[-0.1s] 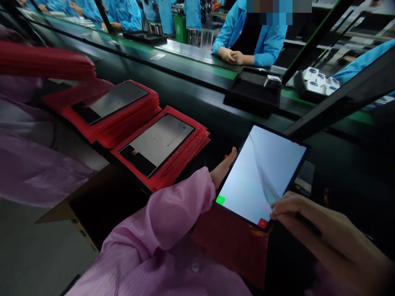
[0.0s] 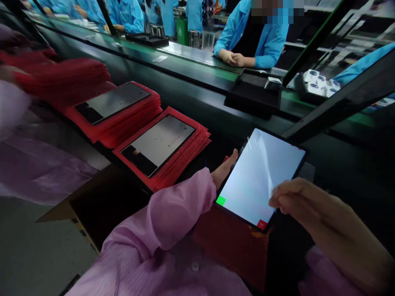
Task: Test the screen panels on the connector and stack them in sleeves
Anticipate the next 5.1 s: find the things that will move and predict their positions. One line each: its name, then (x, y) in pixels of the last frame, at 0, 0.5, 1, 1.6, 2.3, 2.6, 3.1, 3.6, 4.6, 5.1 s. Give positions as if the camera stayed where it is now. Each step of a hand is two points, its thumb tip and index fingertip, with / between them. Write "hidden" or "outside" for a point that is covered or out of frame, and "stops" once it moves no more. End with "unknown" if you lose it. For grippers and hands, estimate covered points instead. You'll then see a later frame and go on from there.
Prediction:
tablet screen panel: (261, 178) (254, 177) (256, 175) (254, 169) (254, 163) (254, 162) (257, 163) (256, 163) (252, 161) (255, 163)
clear protective film: (268, 173) (276, 185) (280, 179) (285, 173) (308, 188) (308, 190) (291, 190) hidden hidden hidden
left hand: (234, 150)/(263, 170) (237, 151)/(263, 165) (234, 149)/(258, 163) (230, 145)/(256, 155) (229, 145)/(249, 150) (226, 145)/(238, 147) (230, 145)/(246, 147) (229, 145)/(253, 151) (228, 142)/(244, 148) (231, 143)/(244, 146)
right hand: (279, 197)/(274, 204) (304, 151)/(300, 159) (328, 146)/(324, 154) (312, 157)/(315, 146) (328, 155)/(333, 165) (322, 158)/(336, 162) (328, 160)/(325, 160) (261, 166)/(275, 140) (262, 172)/(256, 152) (246, 183)/(258, 146)

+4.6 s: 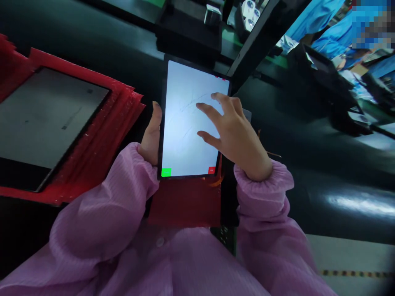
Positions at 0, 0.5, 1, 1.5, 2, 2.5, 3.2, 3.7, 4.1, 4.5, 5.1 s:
tablet screen panel: (194, 120) (196, 122) (194, 121) (192, 121) (205, 131) (214, 166) (219, 165) (216, 165) (216, 166) (214, 165) (202, 162)
left hand: (154, 100)/(183, 105) (157, 100)/(182, 103) (157, 99)/(188, 106) (153, 98)/(186, 103) (159, 104)/(185, 113) (172, 110)/(186, 111) (204, 174)/(223, 143) (205, 173)/(224, 144) (209, 172)/(225, 143) (208, 170)/(224, 143) (200, 168)/(209, 147)
right hand: (205, 130)/(194, 107) (189, 149)/(190, 96) (197, 129)/(185, 109) (212, 111)/(232, 68) (233, 112)/(253, 67) (216, 147)/(216, 98) (261, 128)/(243, 122) (231, 121)/(221, 117) (232, 120)/(225, 119) (229, 122)/(223, 120) (303, 138)/(280, 125)

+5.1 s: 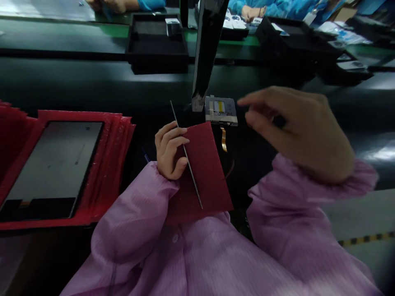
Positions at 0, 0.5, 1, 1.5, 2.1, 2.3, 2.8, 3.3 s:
gold flex ribbon cable: (227, 152) (227, 152) (227, 152) (226, 148) (227, 151) (227, 152) (228, 151) (224, 138)
right hand: (252, 111)/(237, 106) (200, 207)/(196, 191) (203, 199)/(199, 191) (198, 188)/(201, 191) stops

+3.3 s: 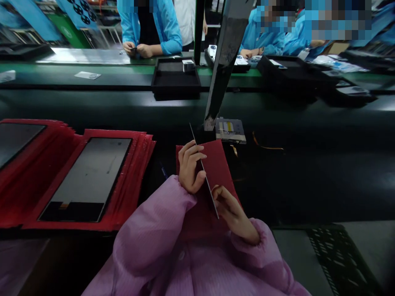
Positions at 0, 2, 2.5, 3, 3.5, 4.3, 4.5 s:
tablet screen panel: (204, 172) hidden hidden (197, 178) (188, 174) (192, 175) (198, 175)
gold flex ribbon cable: (235, 155) hidden hidden hidden (238, 170) (232, 178) (232, 178)

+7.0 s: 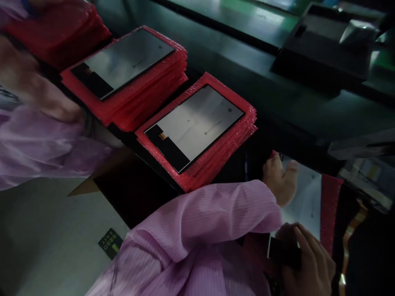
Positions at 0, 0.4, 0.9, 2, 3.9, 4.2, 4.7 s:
tablet screen panel: (299, 210) (312, 223) (320, 237) (297, 224) (339, 270) (296, 237) (298, 227)
red bubble-wrap sleeve: (312, 220) (312, 220) (312, 220) (312, 220) (321, 278) (282, 254) (278, 240)
left hand: (295, 162)/(279, 152) (303, 166)/(282, 153) (296, 164)/(284, 153) (303, 194)/(287, 169) outside/(272, 263) (244, 254)/(246, 224) (259, 266)/(254, 251)

